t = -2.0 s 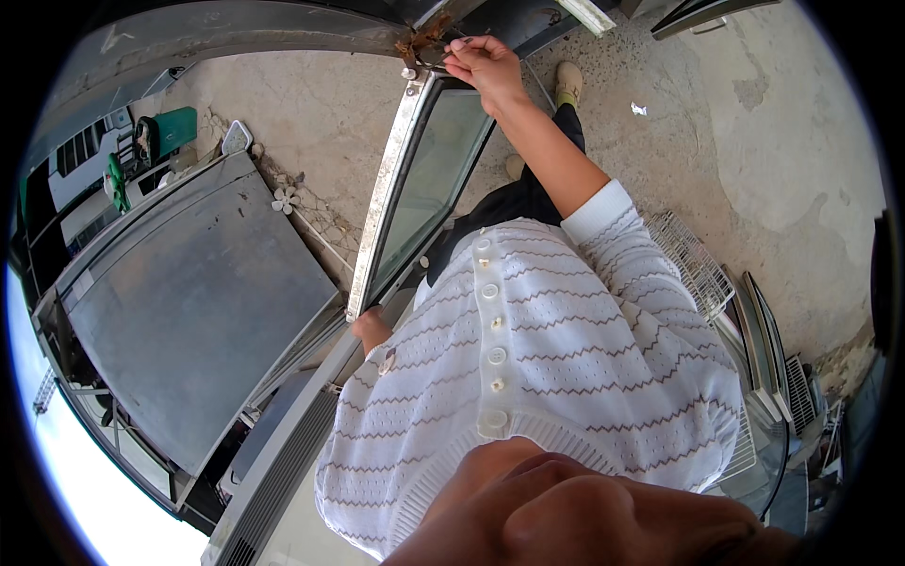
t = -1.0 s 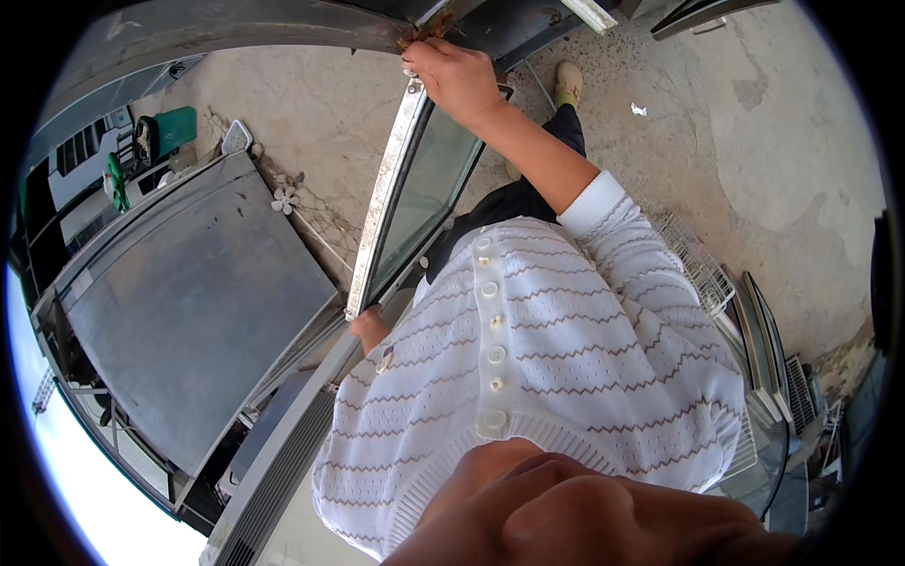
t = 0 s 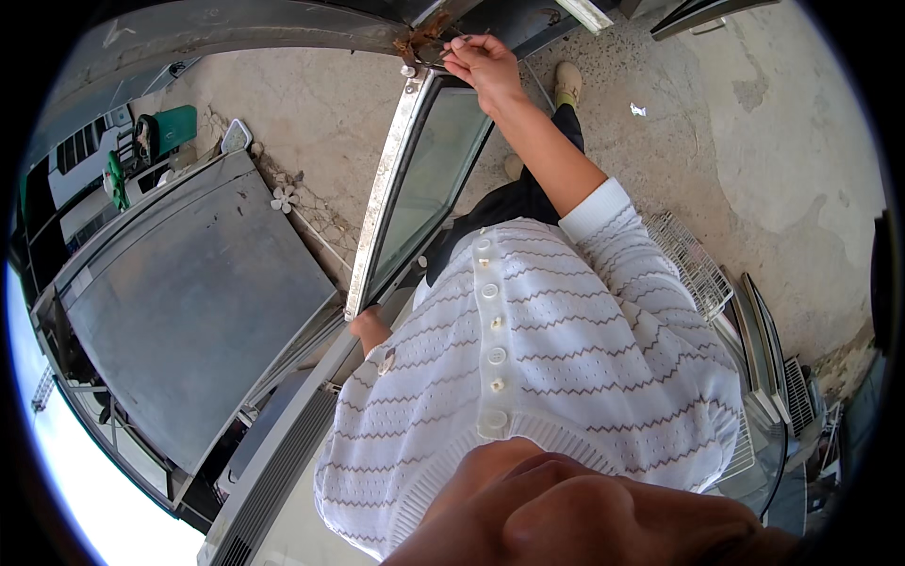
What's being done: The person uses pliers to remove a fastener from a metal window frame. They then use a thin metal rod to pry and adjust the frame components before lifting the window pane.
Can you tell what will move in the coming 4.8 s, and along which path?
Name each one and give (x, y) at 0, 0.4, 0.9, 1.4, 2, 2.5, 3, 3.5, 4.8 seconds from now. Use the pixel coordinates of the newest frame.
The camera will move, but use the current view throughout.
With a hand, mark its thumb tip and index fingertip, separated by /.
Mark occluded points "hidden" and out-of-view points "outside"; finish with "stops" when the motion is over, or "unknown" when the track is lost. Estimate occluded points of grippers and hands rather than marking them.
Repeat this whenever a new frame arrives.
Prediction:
right hand: (455, 41)/(460, 45) (454, 39)/(459, 42) (456, 41)/(460, 45) (455, 46)/(463, 49) (454, 44)/(462, 47) (453, 44)/(458, 45) (406, 82)/(397, 78) (427, 81)/(412, 76) (417, 88)/(397, 88)

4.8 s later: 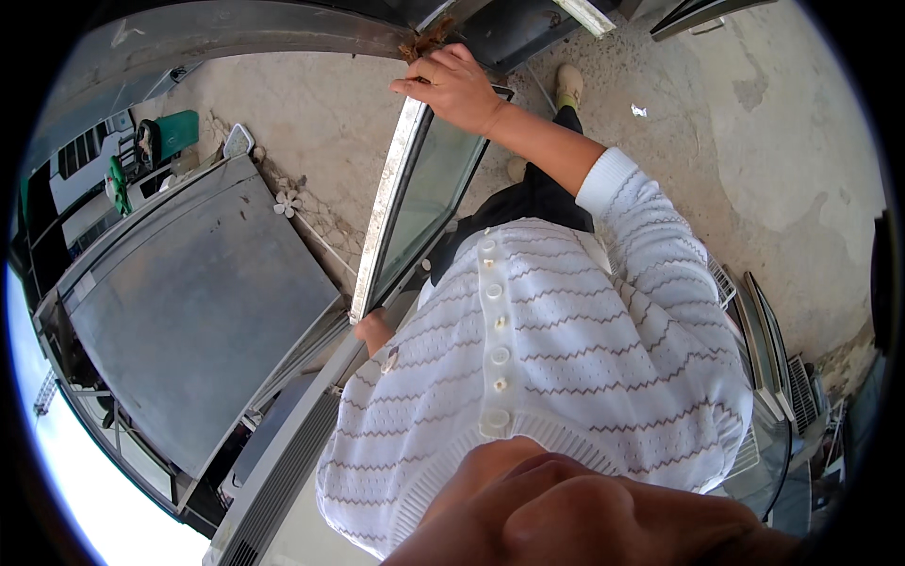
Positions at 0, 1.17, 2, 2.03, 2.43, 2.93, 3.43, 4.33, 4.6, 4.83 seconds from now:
thin metal wrench: hidden hidden hidden hidden (451, 68) (443, 67) (441, 66) (432, 63) stops
right hand: (421, 92)/(400, 92) (418, 97)/(400, 95) (409, 100)/(396, 95) (409, 102)/(396, 98) (469, 51)/(469, 47) (466, 48)/(467, 52) (461, 48)/(462, 53) (436, 54)/(444, 53) (422, 72)/(427, 69) (437, 63)/(440, 61)

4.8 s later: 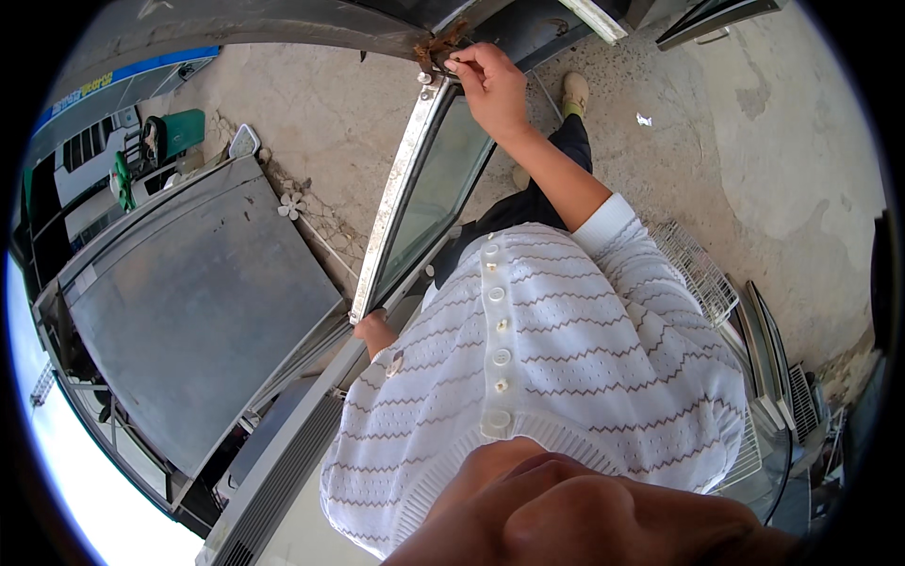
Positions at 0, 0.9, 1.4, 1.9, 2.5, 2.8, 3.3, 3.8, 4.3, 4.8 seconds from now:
right hand: (450, 65)/(454, 63) (462, 54)/(467, 50) (480, 46)/(484, 49) (475, 48)/(479, 53) (474, 57)/(475, 59) (476, 42)/(480, 46) (424, 83)/(423, 79) (424, 89)/(420, 86) (452, 71)/(460, 67) (475, 51)/(480, 55)

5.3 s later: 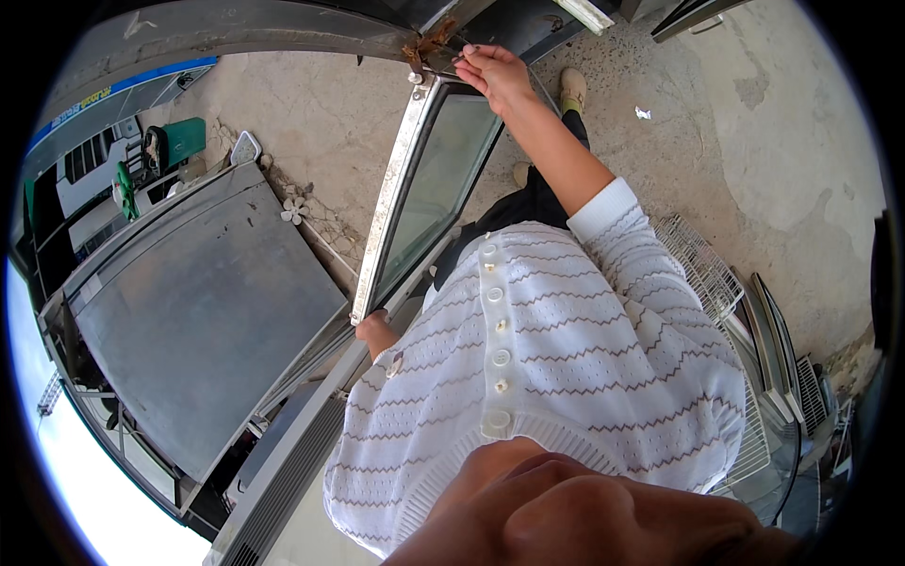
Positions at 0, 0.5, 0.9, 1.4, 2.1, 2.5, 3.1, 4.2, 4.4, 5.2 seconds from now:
right hand: (465, 47)/(466, 51) (465, 49)/(468, 53) (469, 49)/(471, 53) (467, 46)/(476, 49) (425, 77)/(419, 73) (414, 93)/(409, 92) (458, 72)/(461, 69) (470, 42)/(472, 45) (469, 43)/(472, 46) (422, 76)/(421, 71)

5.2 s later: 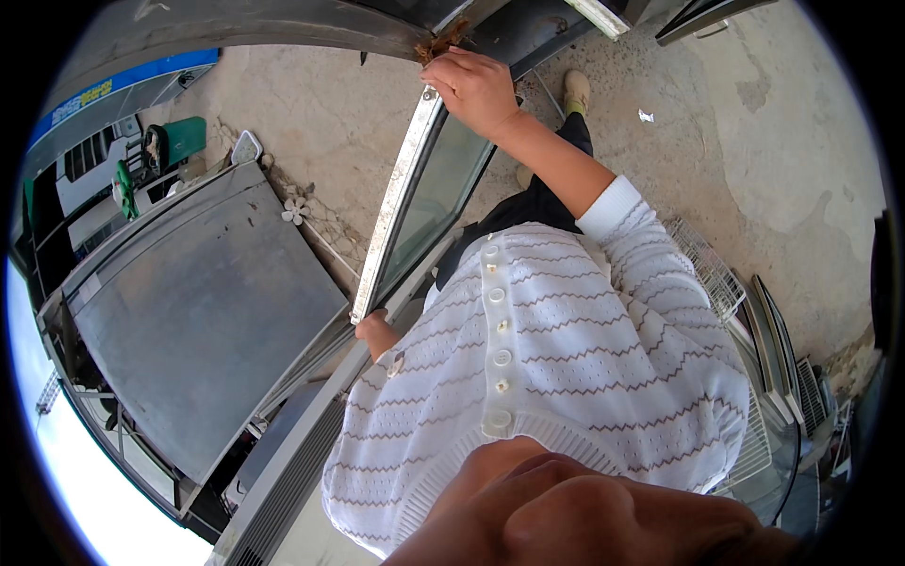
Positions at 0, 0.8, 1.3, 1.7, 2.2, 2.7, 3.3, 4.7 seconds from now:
right hand: (430, 77)/(429, 71) (425, 105)/(424, 105) (424, 102)/(419, 100) (432, 102)/(423, 100) (485, 51)/(486, 51) (481, 46)/(482, 48) (480, 48)/(480, 51) (479, 52)/(478, 55)

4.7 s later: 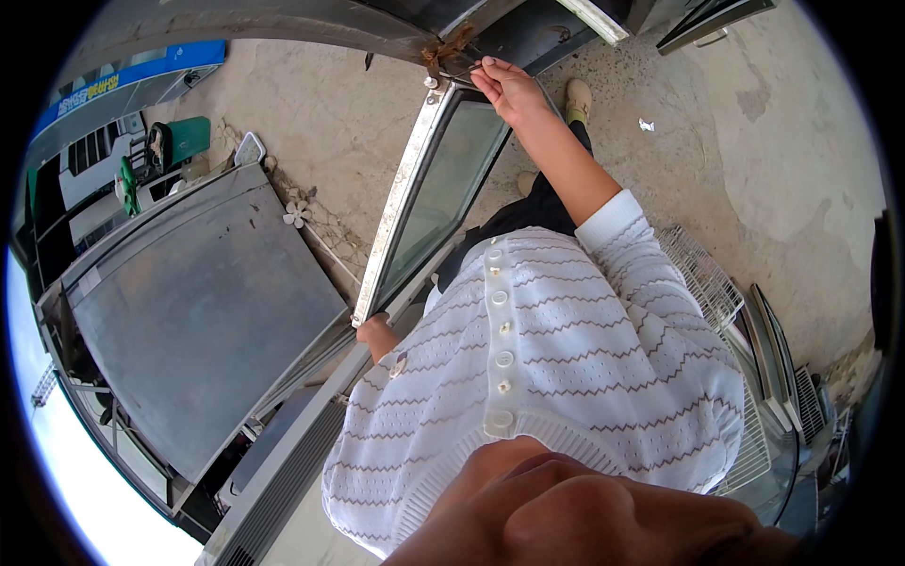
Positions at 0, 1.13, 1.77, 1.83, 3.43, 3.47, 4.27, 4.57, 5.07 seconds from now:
right hand: (485, 58)/(484, 61) (473, 52)/(479, 51) (470, 48)/(475, 53) (466, 49)/(473, 55) (488, 54)/(492, 57) (486, 53)/(491, 57) (482, 53)/(489, 57) (437, 81)/(441, 80) (471, 87)/(473, 83)

